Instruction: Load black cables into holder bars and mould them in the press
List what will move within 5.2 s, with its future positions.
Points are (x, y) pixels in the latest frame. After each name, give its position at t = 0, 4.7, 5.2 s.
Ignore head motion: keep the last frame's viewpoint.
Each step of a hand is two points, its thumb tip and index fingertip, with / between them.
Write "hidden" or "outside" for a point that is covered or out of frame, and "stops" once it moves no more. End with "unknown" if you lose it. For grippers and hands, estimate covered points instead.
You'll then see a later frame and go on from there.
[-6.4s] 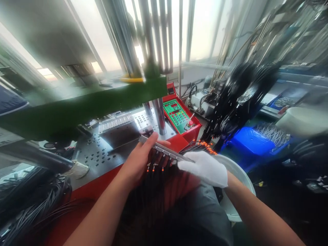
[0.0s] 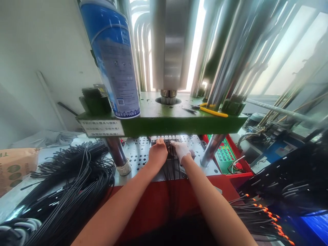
bunch of black cables: (172, 163) (171, 180) (168, 180)

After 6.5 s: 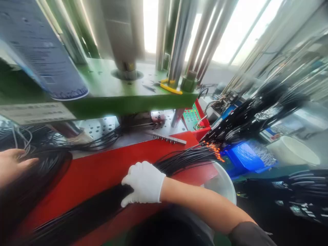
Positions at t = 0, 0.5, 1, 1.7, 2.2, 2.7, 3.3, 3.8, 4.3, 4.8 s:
metal holder bar: (170, 139) (170, 139) (163, 139) (159, 147) stops
bunch of black cables: hidden hidden hidden (87, 189) (104, 191) (136, 176) (171, 153) (196, 154) (197, 158) (195, 169)
right hand: (117, 212)/(126, 184) (175, 155)/(185, 159) (172, 145)/(174, 137) (110, 181)/(113, 172) unknown

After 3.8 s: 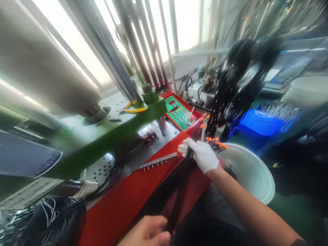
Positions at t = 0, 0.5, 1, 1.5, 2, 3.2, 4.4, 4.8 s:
metal holder bar: (159, 161) (159, 161) (159, 161) (159, 161) (155, 165) (158, 154) (157, 154) (152, 158)
bunch of black cables: (189, 159) (191, 162) (191, 176) (176, 198) (140, 193) (154, 195) (159, 193) (159, 195)
left hand: (176, 228)/(175, 230) (192, 200)/(198, 209) (191, 188)/(197, 196) (181, 186)/(189, 200) (142, 187)/(149, 183) (161, 189)/(163, 197) (160, 185)/(166, 186) (165, 189)/(165, 196)
right hand: (187, 140)/(184, 143) (191, 146)/(181, 152) (186, 159)/(177, 147) (168, 187)/(156, 182) (159, 169)/(163, 163) (164, 165)/(161, 164) (167, 166)/(159, 155) (164, 170)/(155, 158)

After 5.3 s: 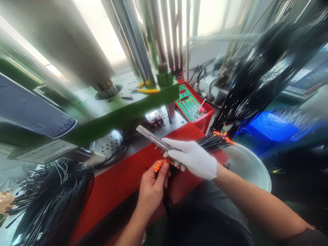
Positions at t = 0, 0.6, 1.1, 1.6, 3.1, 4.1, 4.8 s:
metal holder bar: (158, 141) (157, 146) (156, 151) (161, 148) (170, 150) (163, 154) (169, 151)
bunch of black cables: (161, 173) (160, 178) (161, 177) (163, 175) (164, 182) (166, 181) (167, 181)
left hand: (167, 166)/(169, 171) (164, 171)/(166, 182) (167, 172)/(165, 193) (163, 166)/(168, 175) (153, 163)/(159, 164) (159, 169)/(164, 174) (151, 165)/(160, 169)
right hand: (171, 154)/(162, 141) (170, 158)/(160, 145) (171, 161)/(160, 147) (175, 159)/(165, 145) (172, 166)/(166, 156) (166, 171)/(158, 150) (174, 166)/(165, 151)

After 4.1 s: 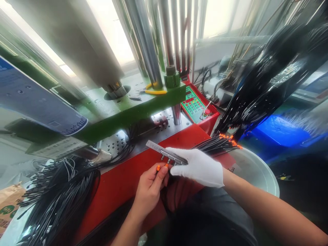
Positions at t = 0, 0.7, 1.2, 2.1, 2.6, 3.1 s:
metal holder bar: (170, 154) (176, 151) (174, 152) (173, 154) (169, 151) (154, 160)
metal holder bar: hidden hidden hidden hidden (127, 114) (120, 113)
bunch of black cables: (129, 148) (129, 148) (129, 148) (129, 148) (129, 148) (123, 131)
bunch of black cables: (172, 182) (172, 181) (172, 179) (173, 179) (171, 171) (157, 174)
left hand: (165, 169)/(169, 175) (157, 165)/(165, 170) (159, 167)/(161, 167) (162, 163)/(165, 170) (123, 136)/(124, 138) (129, 113)/(135, 116)
right hand: (172, 172)/(164, 150) (181, 167)/(171, 152) (178, 170)/(168, 152) (177, 171)/(169, 151) (178, 158)/(176, 160) (162, 156)/(161, 152)

